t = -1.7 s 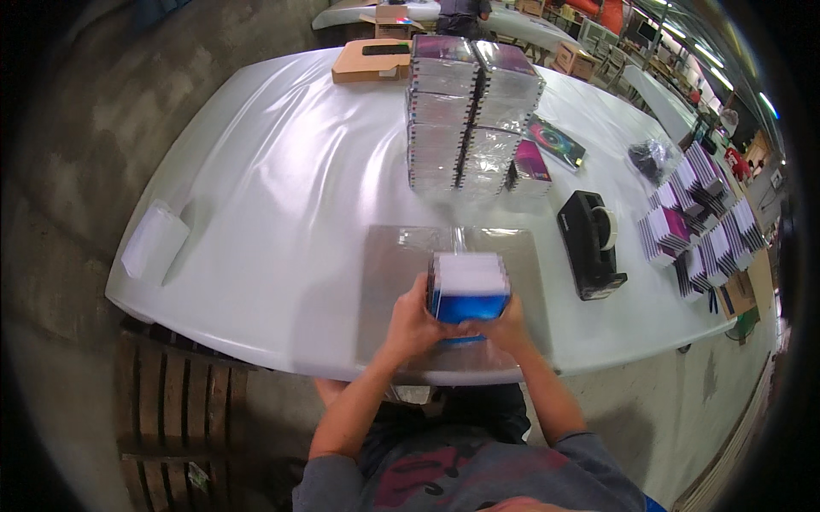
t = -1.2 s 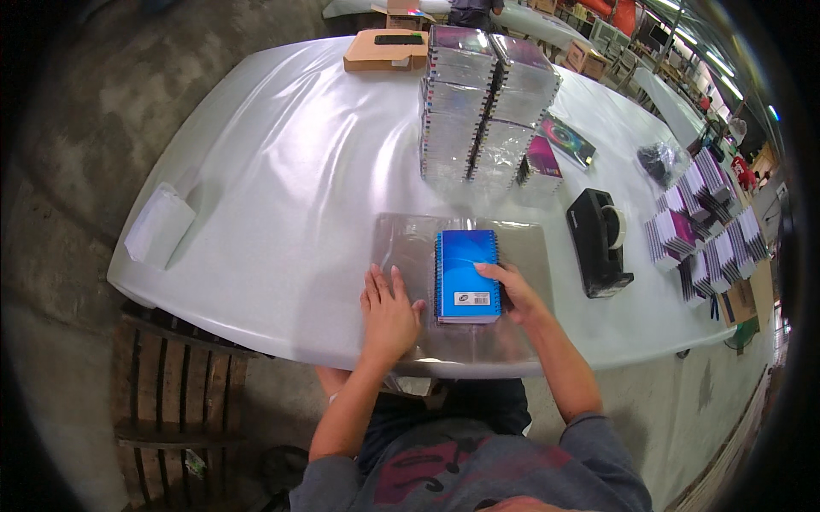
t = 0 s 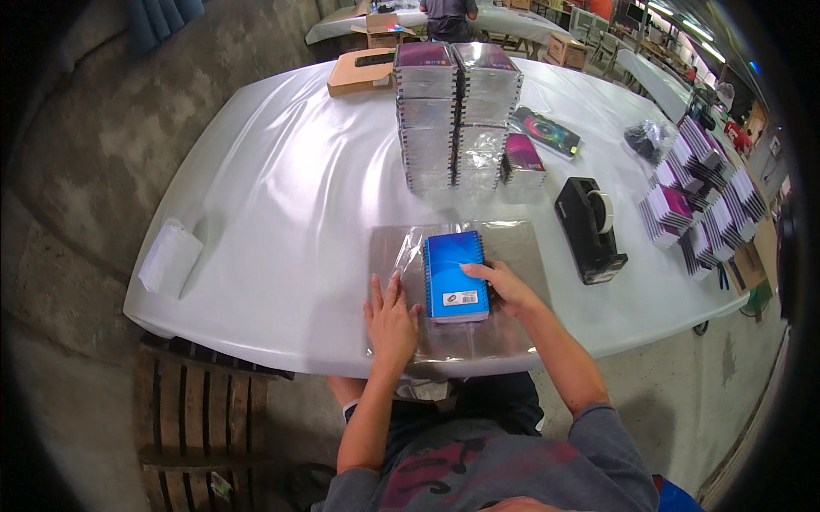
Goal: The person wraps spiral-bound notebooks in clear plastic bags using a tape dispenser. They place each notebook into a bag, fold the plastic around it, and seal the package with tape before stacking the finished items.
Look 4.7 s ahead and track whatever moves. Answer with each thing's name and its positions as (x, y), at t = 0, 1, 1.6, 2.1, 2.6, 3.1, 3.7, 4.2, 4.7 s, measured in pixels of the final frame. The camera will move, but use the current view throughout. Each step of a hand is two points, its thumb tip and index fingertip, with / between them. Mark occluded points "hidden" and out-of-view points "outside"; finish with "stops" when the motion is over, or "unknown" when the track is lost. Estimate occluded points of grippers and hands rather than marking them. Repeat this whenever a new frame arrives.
clear plastic wrapping sheet: (455, 289) (455, 289) (464, 288) (475, 285) (477, 286) (474, 285) (476, 285) stops
left hand: (415, 307)/(399, 279) (386, 278)/(372, 282) (416, 307)/(401, 250) (467, 309)/(446, 240) (479, 316)/(450, 235) (467, 305)/(450, 240) (433, 218)/(429, 196) (457, 301)/(454, 267) (456, 300)/(454, 266)
right hand: (466, 265)/(459, 270) (463, 267)/(460, 271) (463, 267)/(458, 271) (459, 271)/(468, 265) (452, 279)/(488, 247) (454, 285)/(488, 251) unknown

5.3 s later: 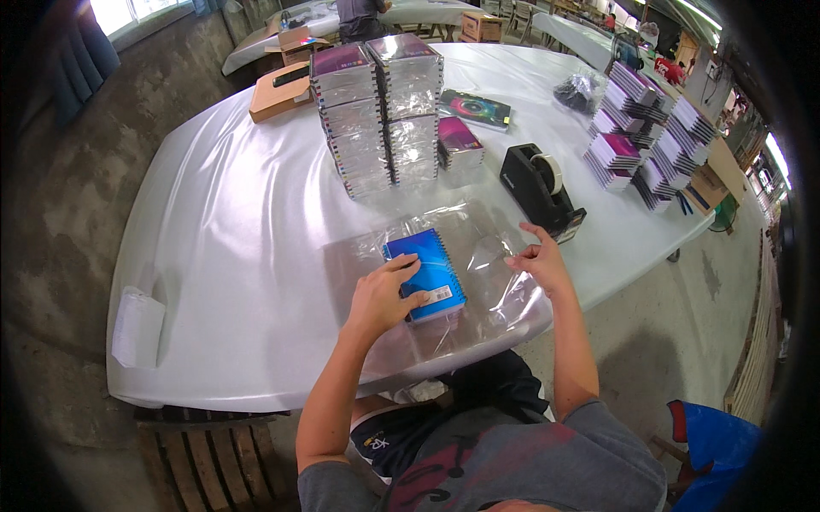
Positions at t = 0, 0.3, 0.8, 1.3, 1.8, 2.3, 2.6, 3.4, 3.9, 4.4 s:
clear plastic wrapping sheet: (455, 276) (455, 275) (452, 276) (436, 279) (428, 283) stops
left hand: (425, 297)/(414, 264) (426, 297)/(415, 264) (425, 297)/(414, 265) (425, 299)/(425, 245) (423, 296)/(428, 248) (425, 298)/(425, 257) (427, 300)/(424, 261) (447, 310)/(423, 251) (421, 285)/(400, 239) (414, 289)/(403, 257)
right hand: (509, 261)/(519, 228) (508, 263)/(514, 249) (505, 254)/(516, 248) (468, 282)/(452, 258) (453, 265)/(443, 231) (422, 219)/(402, 180) (439, 278)/(403, 262) (432, 282)/(425, 273) (429, 280)/(381, 233) (447, 269)/(422, 205)

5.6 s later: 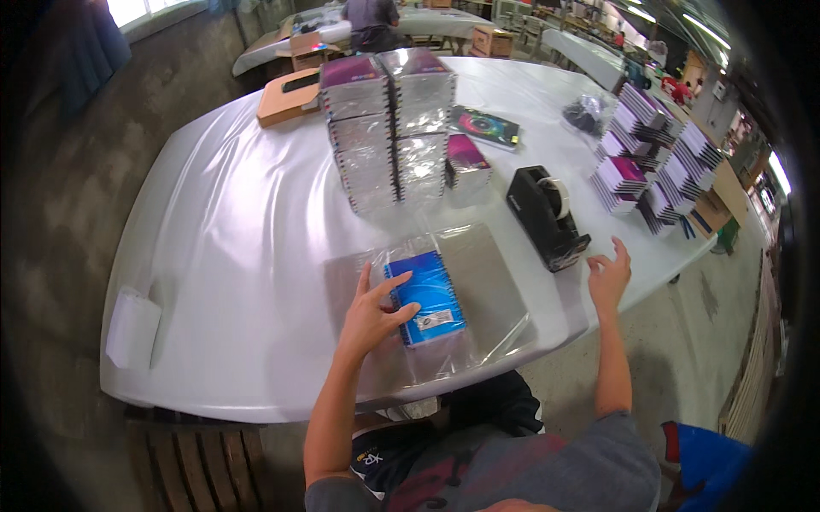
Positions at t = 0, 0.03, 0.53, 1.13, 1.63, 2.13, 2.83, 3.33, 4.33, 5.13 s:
left hand: (416, 311)/(405, 279) (417, 310)/(407, 277) (421, 312)/(410, 272) (418, 308)/(384, 267) (441, 340)/(379, 294) (413, 333)/(403, 296) (413, 345)/(439, 309) (401, 279)/(406, 257) (415, 373)/(419, 303) (393, 353)/(422, 304)
right hand: (592, 257)/(594, 259) (594, 259)/(595, 261) (409, 298)/(393, 238) (446, 295)/(456, 244) (440, 319)/(448, 247) (437, 332)/(453, 258) (456, 324)/(451, 286) (451, 320)/(436, 301) (520, 283)/(521, 244) (588, 240)/(582, 244)

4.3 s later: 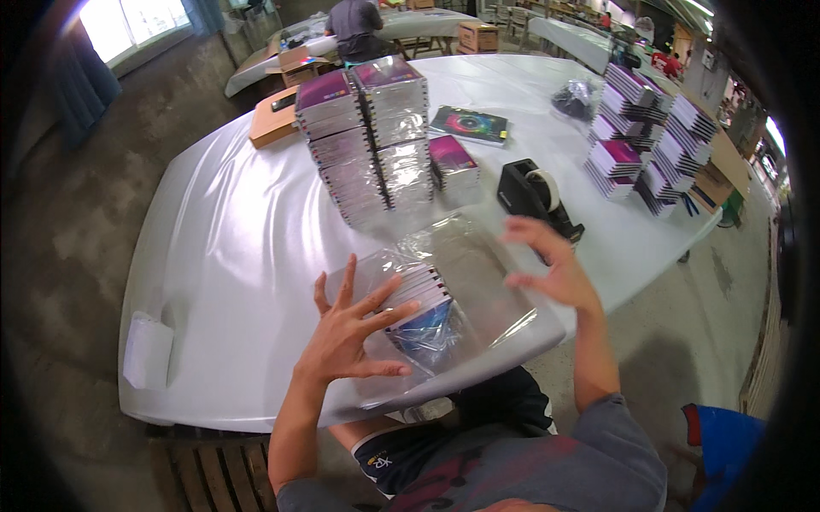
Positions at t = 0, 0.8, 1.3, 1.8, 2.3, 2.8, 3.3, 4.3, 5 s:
left hand: (412, 377)/(412, 308) (391, 358)/(414, 309) (391, 362)/(418, 309) (396, 366)/(425, 312) (409, 333)/(425, 307) (415, 306)/(373, 257) (418, 294)/(366, 251) (403, 286)/(394, 265) (418, 322)/(420, 300)
right hand: (512, 281)/(510, 241) (587, 229)/(581, 234) (563, 250)/(562, 238) (399, 300)/(364, 233) (462, 302)/(423, 258) (431, 306)/(426, 298) (417, 286)/(410, 259) (417, 279)/(413, 271) (538, 248)/(531, 226)

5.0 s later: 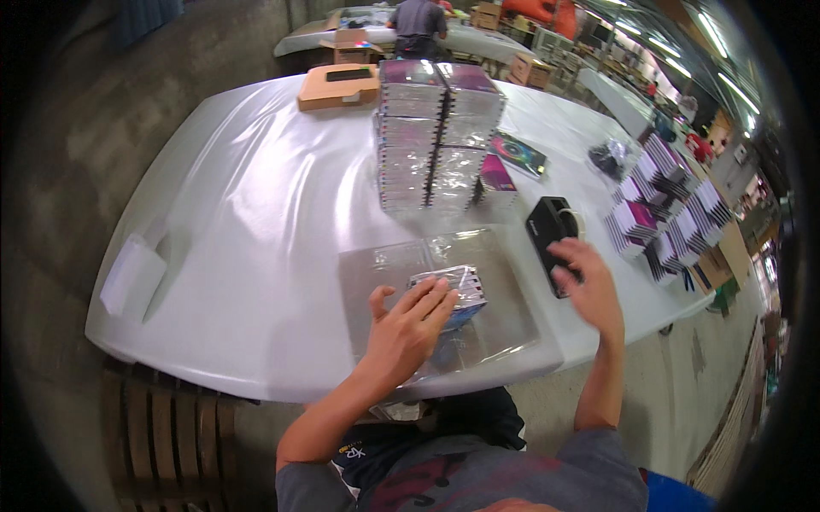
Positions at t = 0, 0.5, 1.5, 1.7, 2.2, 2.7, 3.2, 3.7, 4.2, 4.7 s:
stack of blue spiral notebooks: (448, 297) (449, 299) (445, 297) (446, 295) (446, 293) (447, 298) (446, 301) (428, 320) (436, 321) (427, 322)
clear plastic wrapping sheet: (448, 301) (449, 304) (447, 303) (446, 299) (446, 296) (447, 301) (445, 311) (429, 324) (438, 328) (429, 330)
left hand: (438, 317)/(447, 296) (436, 316)/(447, 296) (440, 319)/(442, 287) (442, 319)/(440, 282) (443, 322)/(449, 289) (437, 339)/(451, 292) (461, 309)/(465, 241) (419, 353)/(397, 295) (419, 354)/(389, 327) (406, 378)/(393, 328)
right hand: (558, 276)/(556, 254) (587, 257)/(582, 268) (534, 303)/(548, 263) (476, 292)/(504, 250) (456, 298)/(493, 266) (452, 311)/(501, 274) (418, 378)/(447, 338) (436, 356)/(439, 286) (487, 323)/(497, 296) (461, 362)/(456, 319)

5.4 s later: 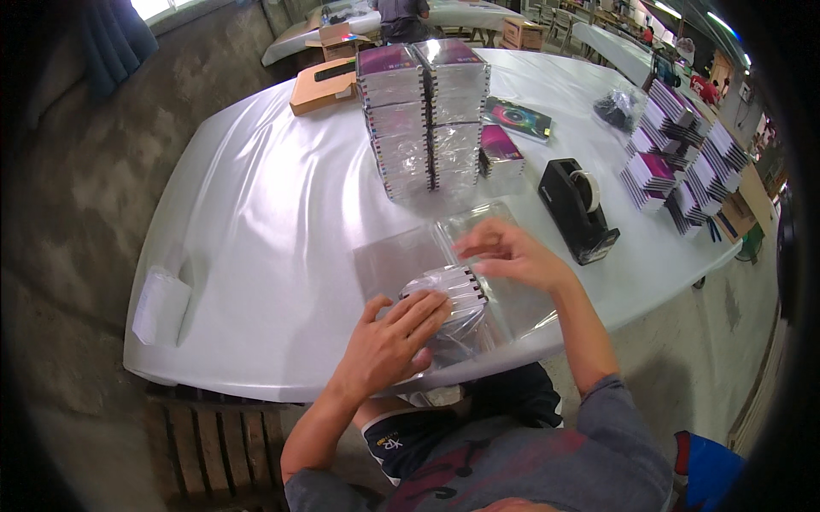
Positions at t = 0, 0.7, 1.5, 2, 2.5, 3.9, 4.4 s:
left hand: (422, 351)/(450, 308) (412, 354)/(451, 308) (404, 360)/(448, 313) (402, 361)/(448, 316) (403, 359)/(457, 309) (451, 281)/(445, 269) (428, 292)/(425, 283)
right hand: (477, 284)/(461, 257) (588, 203)/(589, 196) (609, 226)/(606, 229) (606, 255)/(605, 255) (470, 291)/(454, 206) (447, 306)/(467, 219) (440, 286)/(437, 230)

